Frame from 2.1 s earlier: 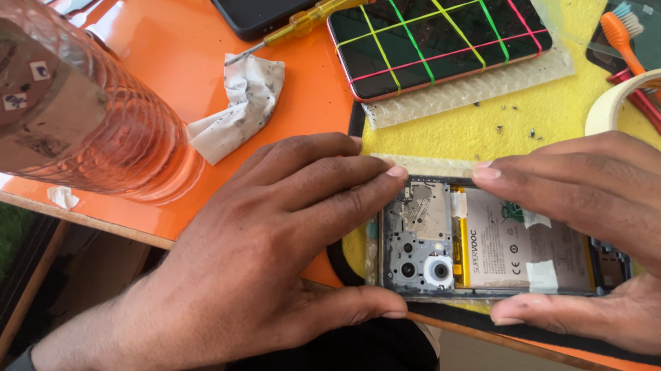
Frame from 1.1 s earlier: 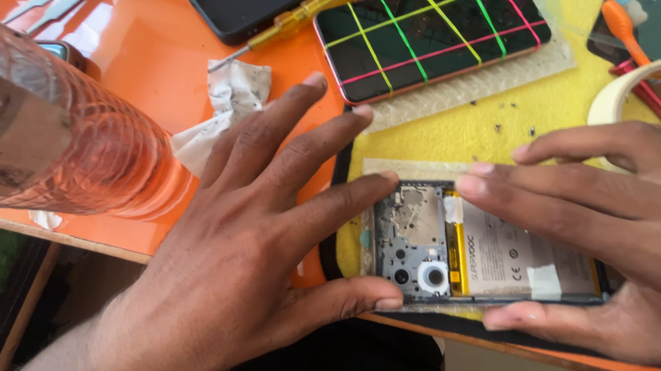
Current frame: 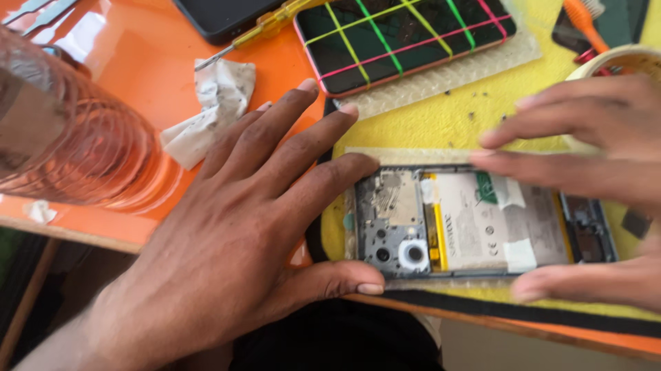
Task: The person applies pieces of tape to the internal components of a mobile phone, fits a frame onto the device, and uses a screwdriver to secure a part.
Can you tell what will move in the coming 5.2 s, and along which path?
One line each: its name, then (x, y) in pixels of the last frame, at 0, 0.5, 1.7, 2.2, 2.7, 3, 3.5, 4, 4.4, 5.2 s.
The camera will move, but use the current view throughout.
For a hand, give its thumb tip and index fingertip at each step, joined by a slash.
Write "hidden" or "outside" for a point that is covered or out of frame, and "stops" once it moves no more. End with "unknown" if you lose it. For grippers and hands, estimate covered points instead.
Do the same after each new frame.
smartphone with exposed battery: (481, 222) (467, 227) (481, 232) (477, 227) (474, 231) (470, 224) (484, 222) (476, 227) (510, 248) (543, 275)
left hand: (375, 288)/(362, 159) (363, 306)/(354, 162) (375, 305)/(370, 164) (373, 303)/(362, 164) (367, 311)/(364, 165) (369, 307)/(361, 163) (363, 315)/(367, 166) (370, 303)/(360, 158) (362, 307)/(362, 166) (475, 349)/(500, 246)
right hand: (525, 290)/(493, 163) (588, 289)/(548, 174) (589, 290)/(574, 166) (567, 273)/(567, 165) (585, 226)/(576, 145) (584, 252)/(575, 154) (558, 235)/(548, 154) (566, 267)/(581, 149) (574, 278)/(656, 185) (571, 279)/(619, 249)

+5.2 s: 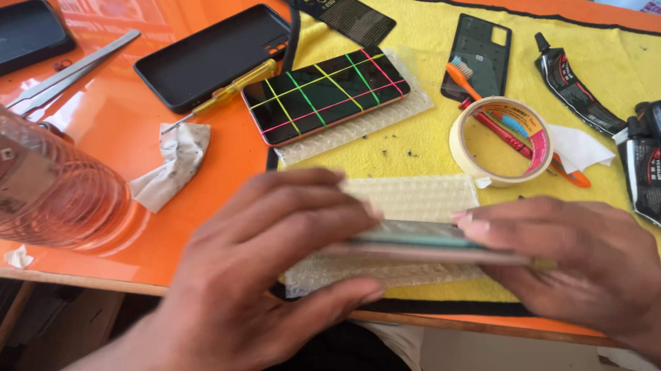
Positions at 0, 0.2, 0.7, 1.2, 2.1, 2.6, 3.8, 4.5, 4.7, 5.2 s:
smartphone with exposed battery: (423, 243) (408, 243) (412, 237) (410, 241) (409, 249) (401, 249) (401, 249) (411, 242) stops
left hand: (373, 298)/(367, 215) (392, 281)/(382, 241) (397, 266)/(390, 231) (406, 264)/(395, 236) (400, 289)/(391, 242) (402, 280)/(394, 243) (395, 282)/(384, 252) (407, 277)/(393, 230) (417, 276)/(399, 240) (407, 280)/(388, 243)
right hand: (468, 254)/(474, 219) (463, 252)/(466, 221) (443, 261)/(446, 228) (433, 277)/(438, 234) (427, 285)/(440, 252) (413, 294)/(420, 257) (407, 292)/(412, 253) (422, 293)/(423, 248) (418, 291)/(422, 252) (441, 292)/(433, 244)

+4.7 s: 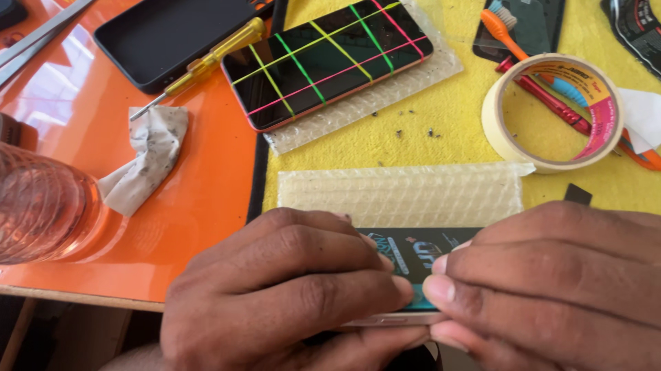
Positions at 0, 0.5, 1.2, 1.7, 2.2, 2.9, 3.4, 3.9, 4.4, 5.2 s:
smartphone with exposed battery: (419, 273) (414, 269) (403, 272) (404, 274) (400, 276) (433, 257) (418, 254) (417, 271) (415, 266) (405, 280)
left hand: (428, 322)/(405, 279) (415, 330)/(389, 285) (392, 324)/(373, 279) (366, 322)/(354, 272) (349, 317)/(348, 274) (482, 313)/(479, 278) (509, 300)/(491, 264) (424, 312)/(394, 261) (442, 322)/(404, 278) (382, 338)/(370, 297)
right hand: (429, 326)/(435, 286) (457, 325)/(450, 272) (490, 326)/(472, 256) (539, 326)/(542, 259) (532, 324)/(545, 273) (519, 304)/(533, 252) (521, 334)/(534, 254) (495, 320)/(512, 281) (465, 315)/(471, 278) (456, 328)/(470, 291)

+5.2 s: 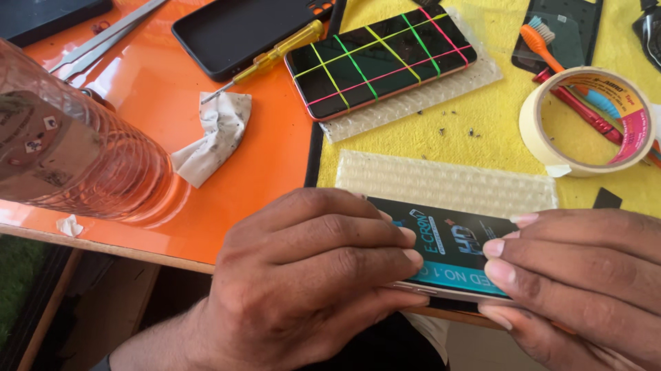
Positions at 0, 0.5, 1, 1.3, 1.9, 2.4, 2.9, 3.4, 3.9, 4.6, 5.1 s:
smartphone with exposed battery: (439, 249) (439, 242) (444, 241) (444, 245) (442, 270) (427, 205) (421, 207) (412, 215) (413, 216) (413, 221) (428, 243)
left hand: (419, 294)/(415, 250) (431, 284)/(426, 238) (442, 280)/(427, 240) (426, 291)/(414, 246) (392, 275)/(381, 239) (372, 226)/(349, 128) (368, 224)/(338, 114) (370, 226)/(338, 129) (375, 237)/(350, 152) (369, 240)/(358, 153) (387, 263)/(375, 230)
right hand: (481, 304)/(498, 266) (451, 284)/(462, 245) (456, 265)/(472, 240) (449, 276)/(466, 248) (462, 289)/(474, 268) (466, 209)/(460, 173) (452, 185)/(446, 154) (443, 184)/(441, 160) (431, 197)/(448, 164) (440, 204)/(438, 156) (447, 252)/(446, 232)

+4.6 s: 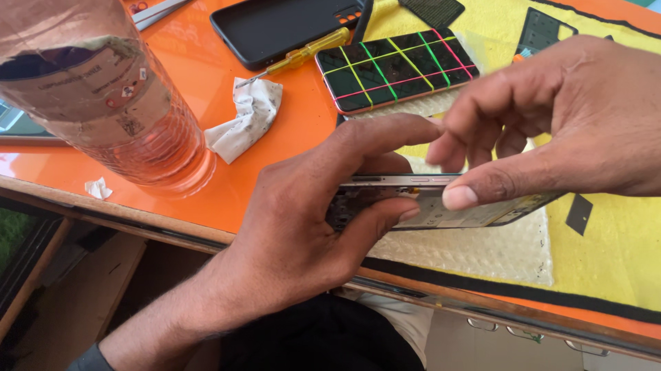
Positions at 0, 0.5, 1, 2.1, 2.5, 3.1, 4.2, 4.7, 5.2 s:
smartphone with exposed battery: (439, 203) (456, 218) (464, 224) (400, 180) (383, 184) (421, 189) (433, 187) (426, 187) (427, 189)
red precision screwdriver: (574, 125) (574, 125) (574, 125) (574, 125) (574, 125) (574, 125) hidden (621, 130) (610, 125)
roll of masking tape: (572, 130) (572, 130) (572, 130) (572, 130) (572, 130) (587, 132) (551, 114) stops
left hand: (410, 208)/(421, 127) (429, 226)/(420, 198) (429, 232)/(421, 198) (376, 168)/(366, 129) (357, 179)/(353, 141) (392, 191)/(389, 143) (404, 186)/(397, 142) (406, 189)/(398, 146) (406, 191)/(400, 147)
right hand: (455, 197)/(452, 158) (465, 233)/(464, 215) (471, 243)/(466, 208) outside outside (589, 107)/(578, 99) unknown

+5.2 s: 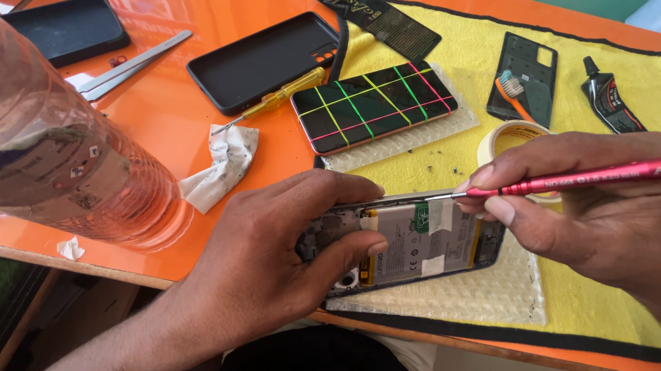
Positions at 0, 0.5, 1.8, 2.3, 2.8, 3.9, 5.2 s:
smartphone with exposed battery: (401, 243) (401, 243) (403, 240) (422, 248) (435, 277) (430, 302) (421, 306)
red precision screwdriver: (578, 179) (537, 112) (530, 126) (531, 154) (560, 318) hidden hidden
left hand: (380, 246)/(371, 199) (380, 246)/(372, 199) (381, 246)/(369, 197) (390, 255)/(380, 204) (407, 306)/(393, 266) (437, 340)/(418, 310) (403, 334)/(405, 311)
right hand: (501, 205)/(487, 178) (478, 171)/(470, 160) (481, 168)/(471, 157) (509, 164)/(485, 161) (458, 285)/(447, 257) (450, 362)/(447, 327) (453, 355)/(426, 322)

